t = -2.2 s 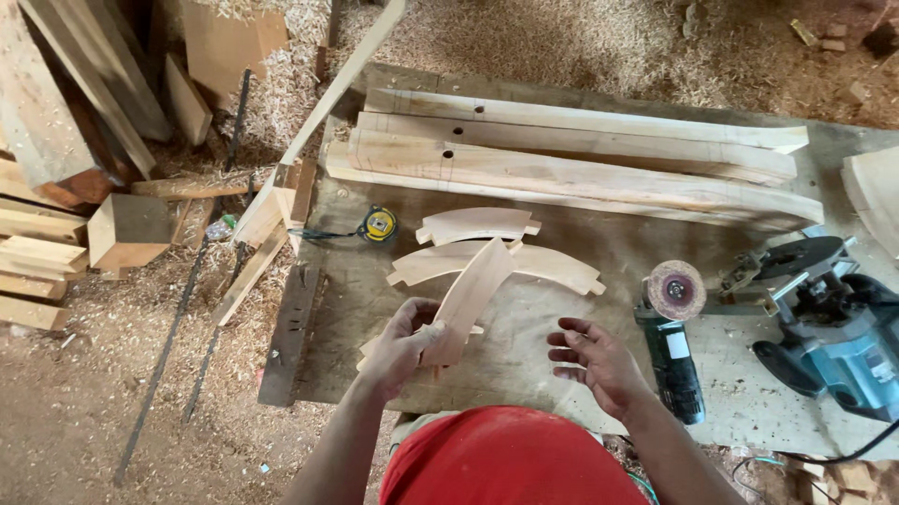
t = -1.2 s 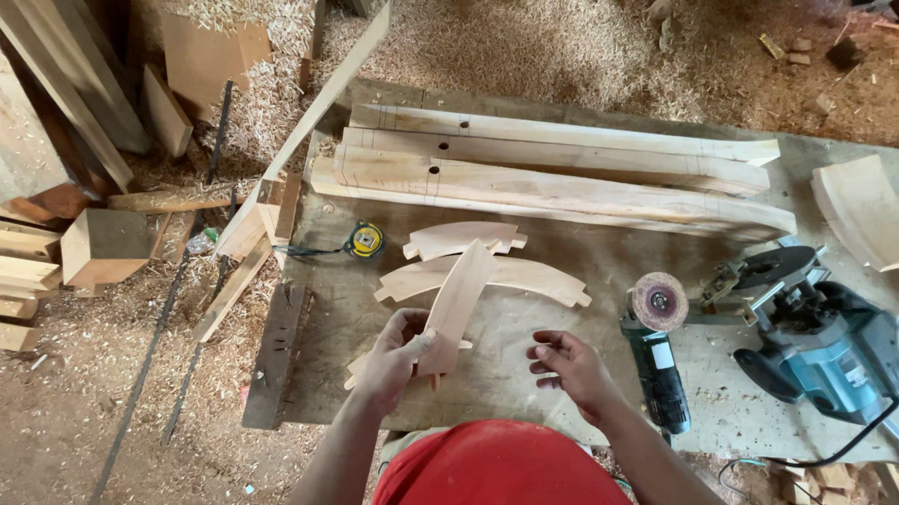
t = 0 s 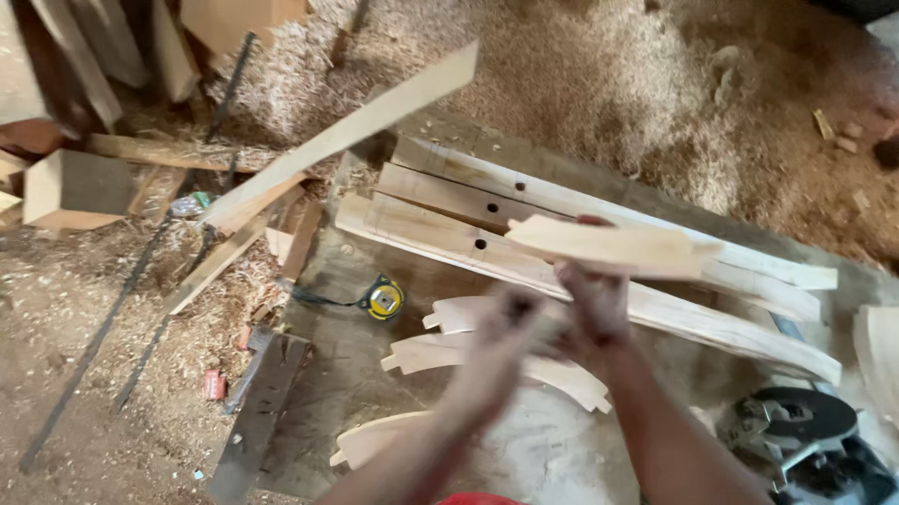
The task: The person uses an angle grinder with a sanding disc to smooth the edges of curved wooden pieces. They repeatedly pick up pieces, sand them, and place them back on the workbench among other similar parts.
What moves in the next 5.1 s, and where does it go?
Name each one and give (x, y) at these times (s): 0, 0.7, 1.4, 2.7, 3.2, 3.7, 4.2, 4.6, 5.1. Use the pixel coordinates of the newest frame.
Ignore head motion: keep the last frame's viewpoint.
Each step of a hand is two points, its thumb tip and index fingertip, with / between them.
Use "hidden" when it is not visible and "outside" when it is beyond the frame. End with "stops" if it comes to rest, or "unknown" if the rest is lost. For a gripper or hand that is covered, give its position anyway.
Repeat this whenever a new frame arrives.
short curved wooden piece with tenons: (612, 247) (601, 252) (563, 245) (543, 230) (548, 226) (544, 228) (581, 184) (619, 215) (598, 319)
left hand: (551, 314)/(552, 304) (458, 277)/(457, 241) (485, 307)/(489, 256) (496, 295)/(501, 243) (490, 291)/(502, 242) (500, 295)/(502, 243) (483, 287)/(493, 241) (485, 241)/(486, 208) (503, 176)/(456, 135)
right hand: (550, 271)/(567, 229) (565, 292)/(555, 238) (540, 289)/(526, 244) (515, 285)/(514, 246) (510, 282)/(521, 241) (509, 282)/(518, 244) (536, 256)/(541, 222) (629, 276)/(625, 247) (604, 374)/(604, 349)

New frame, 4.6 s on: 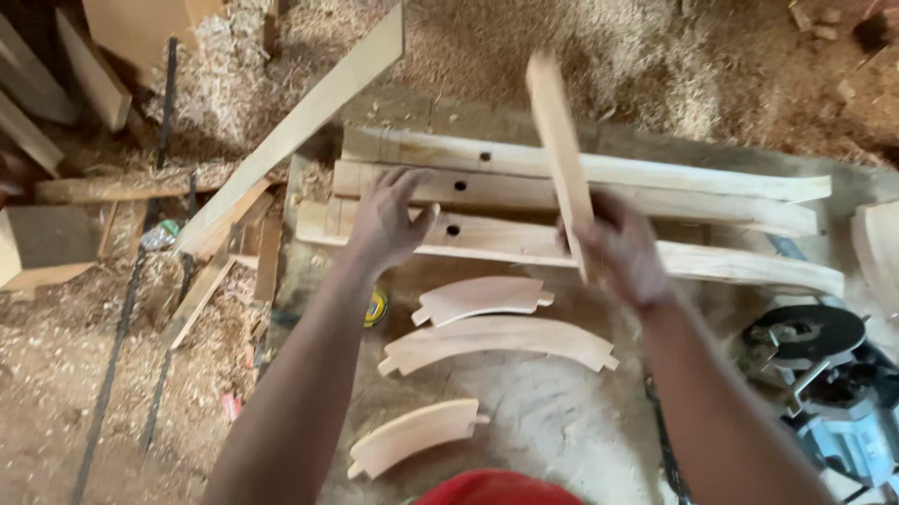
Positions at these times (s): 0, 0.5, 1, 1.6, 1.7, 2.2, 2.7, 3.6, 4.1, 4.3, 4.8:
short curved wooden piece with tenons: (562, 161) (564, 263) (568, 183) (528, 178) (526, 177) (489, 172) (494, 175) (497, 179) (479, 168) (477, 169) (480, 161)
long wooden leg with drilled hole: (597, 170) (608, 109) (606, 129) (593, 173) (608, 175) (601, 182) (600, 179) (595, 166) (613, 160) (613, 159) (589, 161)
left hand: (433, 207)/(429, 172) (445, 132)/(389, 93) (444, 145)/(408, 115) (480, 186)/(488, 140) (483, 190)/(490, 141) (479, 195)/(487, 150) (483, 191)/(486, 150) (480, 179)/(485, 138) (473, 169)/(485, 130) (475, 166)/(484, 127) (468, 175)/(478, 115)
right hand: (575, 228)/(574, 192) (570, 323)/(571, 295) (612, 204)/(588, 200) (554, 170)/(539, 159) (547, 166)/(537, 159) (498, 169)/(501, 145) (510, 168)/(508, 153) (559, 189)/(573, 184) (550, 208)/(559, 223) (550, 210)/(559, 227) (532, 211)/(540, 221)

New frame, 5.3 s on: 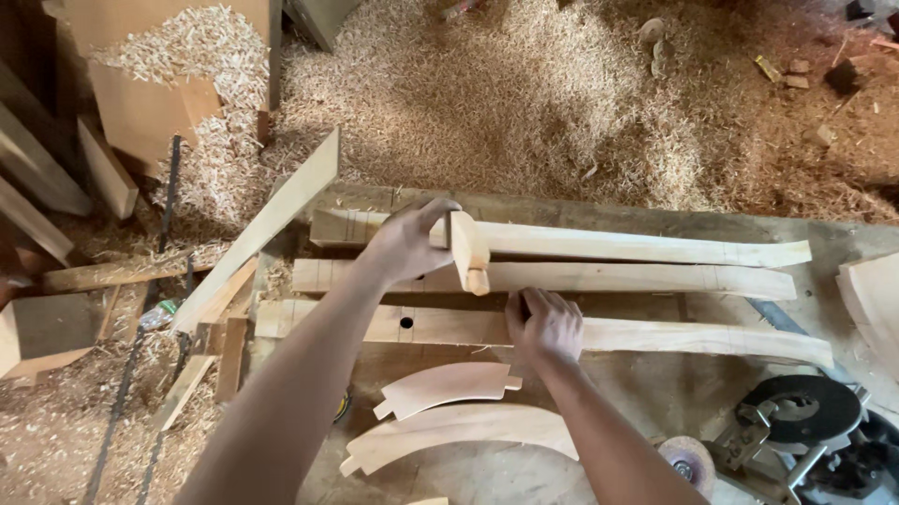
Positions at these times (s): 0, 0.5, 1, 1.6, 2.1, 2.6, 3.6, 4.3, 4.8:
short curved wooden piece with tenons: (468, 247) (473, 393) (471, 383) outside (319, 451) (303, 461) stops
short curved wooden piece with tenons: (430, 501) (430, 501) (430, 501) (374, 489) (329, 480) outside stops
long curved wooden piece with tenons: (468, 424) (468, 424) (468, 424) (468, 424) (468, 424) (480, 409) outside stops
angle grinder with sanding disc: (684, 474) (684, 474) (684, 474) (684, 474) (684, 474) (680, 496) outside outside outside
left hand: (459, 252)/(461, 209) (423, 440)/(412, 387) (444, 423)/(432, 383) outside/(369, 500) outside/(287, 494) (402, 451)/(382, 422) outside outside outside
right hand: (513, 294)/(522, 302) (569, 371)/(572, 367) outside outside/(572, 499) (578, 499)/(586, 495) (649, 498)/(673, 478) outside/(658, 490) outside outside

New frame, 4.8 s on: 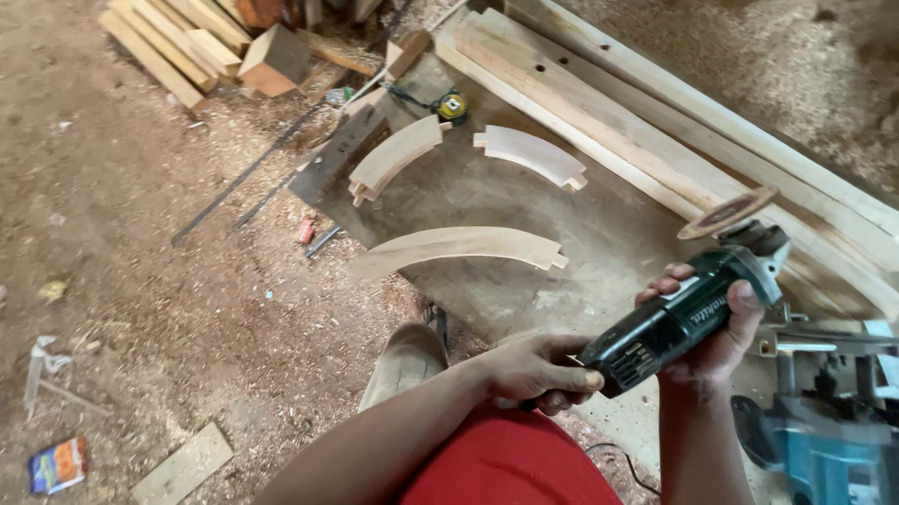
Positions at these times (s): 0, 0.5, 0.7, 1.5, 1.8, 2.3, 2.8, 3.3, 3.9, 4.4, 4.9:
long curved wooden piece with tenons: (457, 241) (457, 241) (437, 254) (442, 339) stops
angle grinder with sanding disc: (692, 306) (645, 308) (639, 353) (540, 316) (499, 312) (487, 316) (486, 317) (487, 318) (501, 314) (487, 316) (484, 314)
left hand: (599, 381)/(620, 360) (497, 280)/(496, 243) (481, 278)/(498, 234) (451, 357)/(421, 346) (452, 354)/(421, 341) stops
right hand: (748, 286)/(683, 273) (670, 313)/(657, 308) (626, 367)/(674, 360) (533, 347)/(558, 300) (497, 344)/(525, 294) (485, 347)/(516, 299) (486, 348)/(516, 299) (484, 349)/(516, 299) (497, 341)/(532, 298) (487, 345)/(521, 298) (483, 345)/(514, 298)

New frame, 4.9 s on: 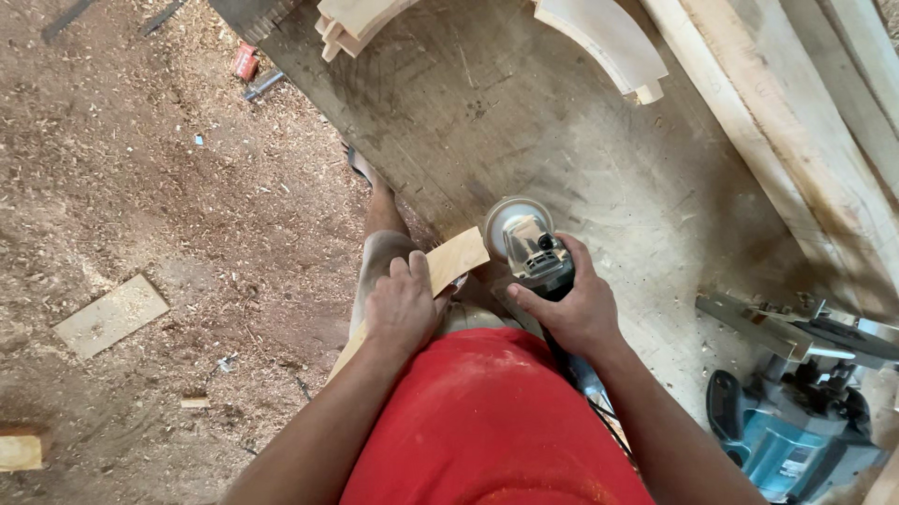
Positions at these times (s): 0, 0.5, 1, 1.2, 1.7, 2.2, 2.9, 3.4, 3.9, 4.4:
long curved wooden piece with tenons: (445, 265) (446, 264) (447, 268) (448, 267) (449, 266) (438, 280) (320, 305) stops
angle grinder with sanding disc: (541, 267) (551, 265) (544, 264) (543, 263) (543, 264) (578, 271) (539, 263) (536, 264) (535, 266) (560, 258)
left hand: (457, 289)/(414, 263) (457, 290)/(413, 262) (464, 288)/(422, 273) (463, 289)/(421, 273) (463, 289)/(422, 274) (450, 288)/(445, 264) (449, 285)/(420, 267) stops
right hand: (515, 293)/(556, 236) (524, 290)/(566, 237) (519, 292)/(562, 233) (517, 291)/(559, 232) (519, 291)/(560, 233) (549, 280)/(587, 230) (513, 292)/(555, 230) (507, 295)/(550, 231) (508, 294)/(549, 233) (528, 283)/(574, 226)

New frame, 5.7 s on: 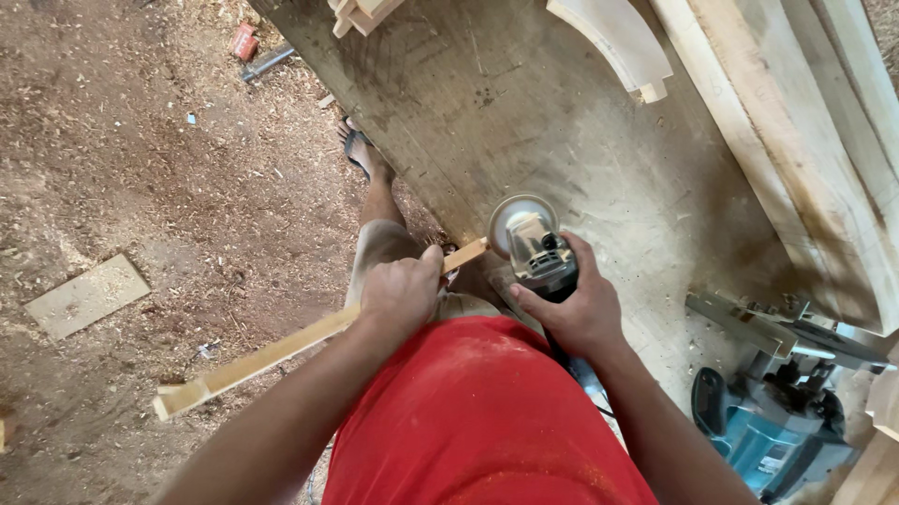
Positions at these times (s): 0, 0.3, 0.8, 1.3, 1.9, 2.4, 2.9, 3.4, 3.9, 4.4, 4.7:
long curved wooden piece with tenons: (332, 325) (332, 328) (334, 326) (342, 317) (353, 292) (353, 288) (354, 285) (349, 280) (348, 278) (349, 276) (353, 284)
angle grinder with sanding disc: (544, 267) (537, 266) (555, 261) (574, 263) (541, 257) (526, 263) (526, 267) (538, 265) (529, 267) (534, 267) (554, 262)
left hand: (434, 270)/(427, 267) (431, 272)/(427, 267) (436, 271)/(428, 266) (443, 297)/(424, 243) (447, 287)/(427, 261) (445, 290)/(427, 262) (441, 293)/(426, 262) (436, 291)/(424, 262) (429, 281)/(422, 261) (433, 282)/(424, 257) (441, 288)/(428, 263)
right hand: (516, 292)/(563, 234) (509, 291)/(554, 232) (526, 281)/(573, 230) (544, 272)/(584, 225) (517, 285)/(559, 225) (502, 294)/(545, 228) (503, 295)/(544, 234) (513, 290)/(554, 232) (505, 297)/(547, 236) (511, 293)/(552, 236) (523, 287)/(567, 235)

